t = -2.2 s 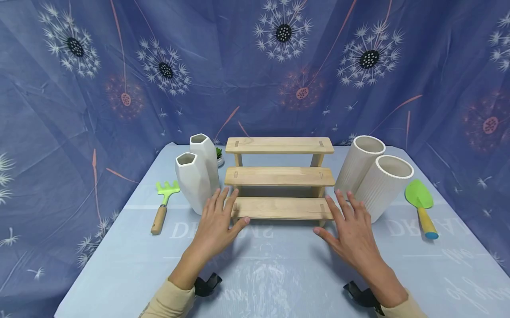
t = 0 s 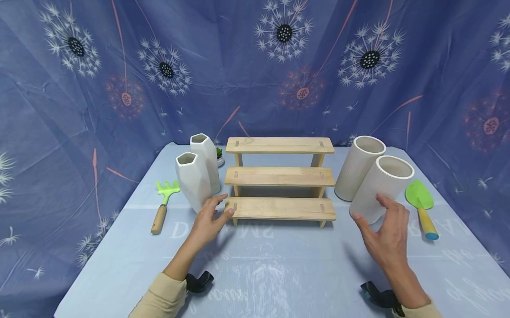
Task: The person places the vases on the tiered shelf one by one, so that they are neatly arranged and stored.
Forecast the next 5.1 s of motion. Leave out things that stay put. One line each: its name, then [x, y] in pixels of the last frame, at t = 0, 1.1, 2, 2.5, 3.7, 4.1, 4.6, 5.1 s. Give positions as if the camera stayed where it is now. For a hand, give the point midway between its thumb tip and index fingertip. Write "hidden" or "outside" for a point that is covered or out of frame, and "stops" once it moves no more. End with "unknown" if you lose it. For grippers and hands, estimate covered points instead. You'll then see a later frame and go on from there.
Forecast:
right hand: [371, 207] [392, 202] [392, 195] [391, 191] [387, 188] stops

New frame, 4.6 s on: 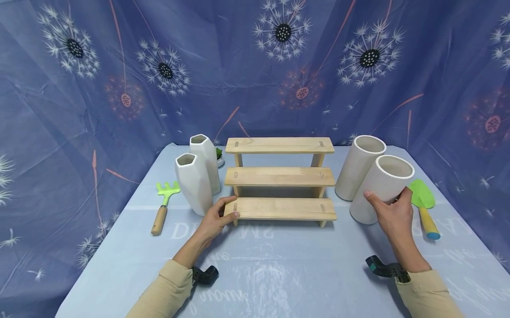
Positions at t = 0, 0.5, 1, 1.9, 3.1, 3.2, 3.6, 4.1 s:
white ribbed cylindrical vase: [382, 188] [381, 186] [379, 183] [357, 181] [326, 179] [323, 179] [318, 179] [311, 179]
right hand: [387, 188] [386, 186] [382, 182] [357, 178] [326, 177] [324, 177] [318, 178] [311, 179]

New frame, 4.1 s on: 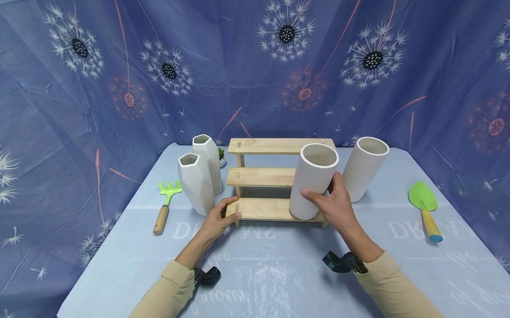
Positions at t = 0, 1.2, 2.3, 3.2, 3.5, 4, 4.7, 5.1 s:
right hand: [314, 180] [311, 181] [324, 186] [337, 196] [338, 198] [337, 203] [336, 206] [334, 207]

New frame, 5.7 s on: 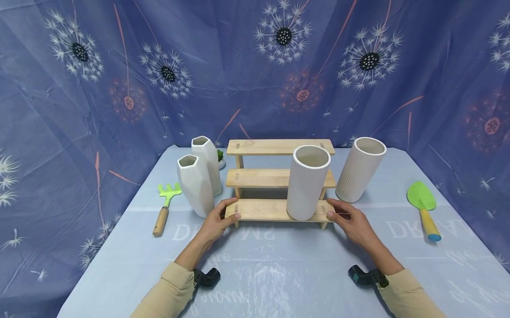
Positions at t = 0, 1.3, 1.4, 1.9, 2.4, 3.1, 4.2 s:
left hand: [238, 208] [234, 210] [232, 212] [218, 217] [199, 212] [189, 198] [197, 189]

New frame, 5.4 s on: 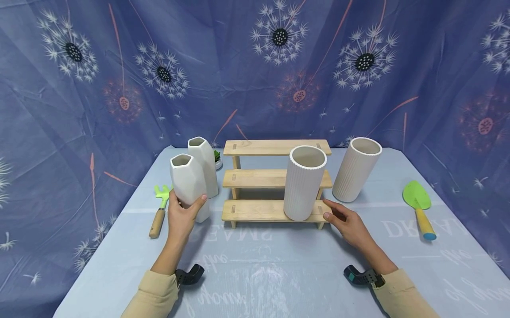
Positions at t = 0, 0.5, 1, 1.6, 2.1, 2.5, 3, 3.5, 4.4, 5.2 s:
white faceted vase: [190, 186] [191, 185] [199, 183] [221, 181] [237, 179] [244, 179] [251, 180] [254, 180] stops
left hand: [193, 191] [194, 191] [203, 189] [226, 187] [241, 185] [248, 183] [254, 184] [257, 184] [258, 187] [252, 191]

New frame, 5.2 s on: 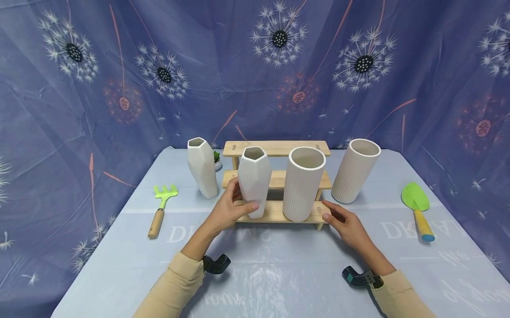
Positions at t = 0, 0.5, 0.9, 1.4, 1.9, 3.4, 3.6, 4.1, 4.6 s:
left hand: [252, 191] [238, 193] [217, 184] [199, 178] [194, 172] [200, 164] [200, 164] [199, 164] [194, 162]

